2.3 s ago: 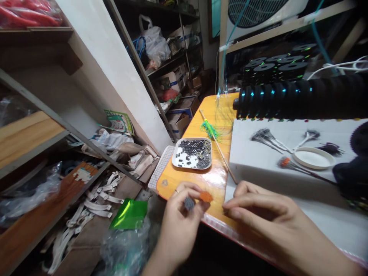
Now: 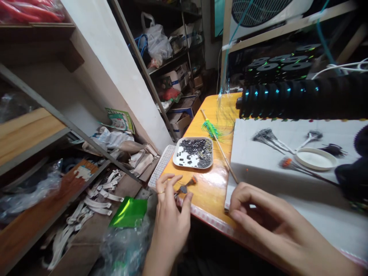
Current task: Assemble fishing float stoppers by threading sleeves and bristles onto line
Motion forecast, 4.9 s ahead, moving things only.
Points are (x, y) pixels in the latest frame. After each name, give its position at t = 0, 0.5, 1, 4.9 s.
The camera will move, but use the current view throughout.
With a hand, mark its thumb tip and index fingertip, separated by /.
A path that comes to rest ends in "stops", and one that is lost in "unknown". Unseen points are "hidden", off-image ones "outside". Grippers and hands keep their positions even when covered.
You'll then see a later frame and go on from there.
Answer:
grey-tipped bristle bundle: (182, 191) (218, 216) (207, 217) hidden
left hand: (184, 191)/(184, 181) (223, 215)/(232, 223) (216, 216)/(221, 228) unknown
right hand: (228, 204)/(235, 224) (230, 216)/(224, 227) (232, 217)/(226, 230) (230, 219)/(234, 237)

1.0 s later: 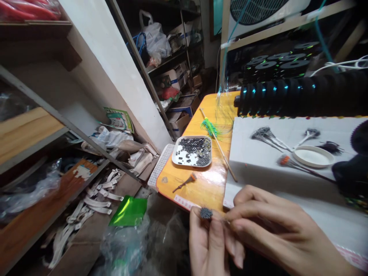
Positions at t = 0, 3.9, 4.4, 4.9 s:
grey-tipped bristle bundle: (206, 215) hidden hidden (192, 219)
right hand: (230, 214)/(224, 227) (228, 216)/(232, 234) (227, 216)/(222, 229) (227, 221)/(224, 236)

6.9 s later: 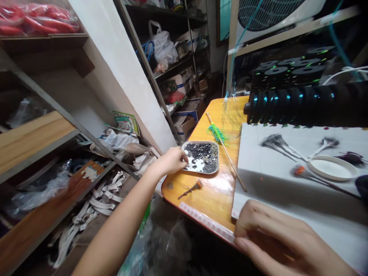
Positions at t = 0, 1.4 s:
left hand: (193, 160)/(190, 159) (239, 244)/(230, 239)
right hand: (238, 234)/(242, 251) (240, 244)/(250, 263)

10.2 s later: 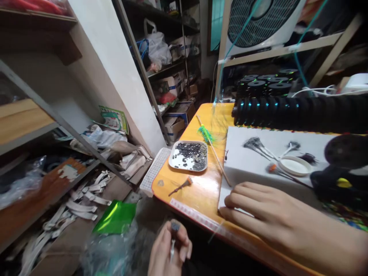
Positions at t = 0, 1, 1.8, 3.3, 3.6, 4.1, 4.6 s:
grey-tipped bristle bundle: (174, 231) (185, 181) (210, 218) (163, 202) (174, 187) (220, 212) (213, 211)
orange-tipped bristle bundle: (183, 186) (192, 182) (221, 213) (172, 194) (184, 182) (190, 179) (190, 179)
left hand: (172, 226)/(183, 241) (192, 186)/(192, 190) (233, 210)/(223, 217) (178, 189)/(179, 196) (177, 191)/(176, 177) (227, 208)/(233, 222) (225, 210)/(223, 215)
right hand: (248, 220)/(237, 228) (237, 204)/(227, 204) (238, 207)/(238, 220) (249, 214)/(241, 219) (243, 207)/(242, 217) (237, 209)/(231, 220) (241, 208)/(239, 220)

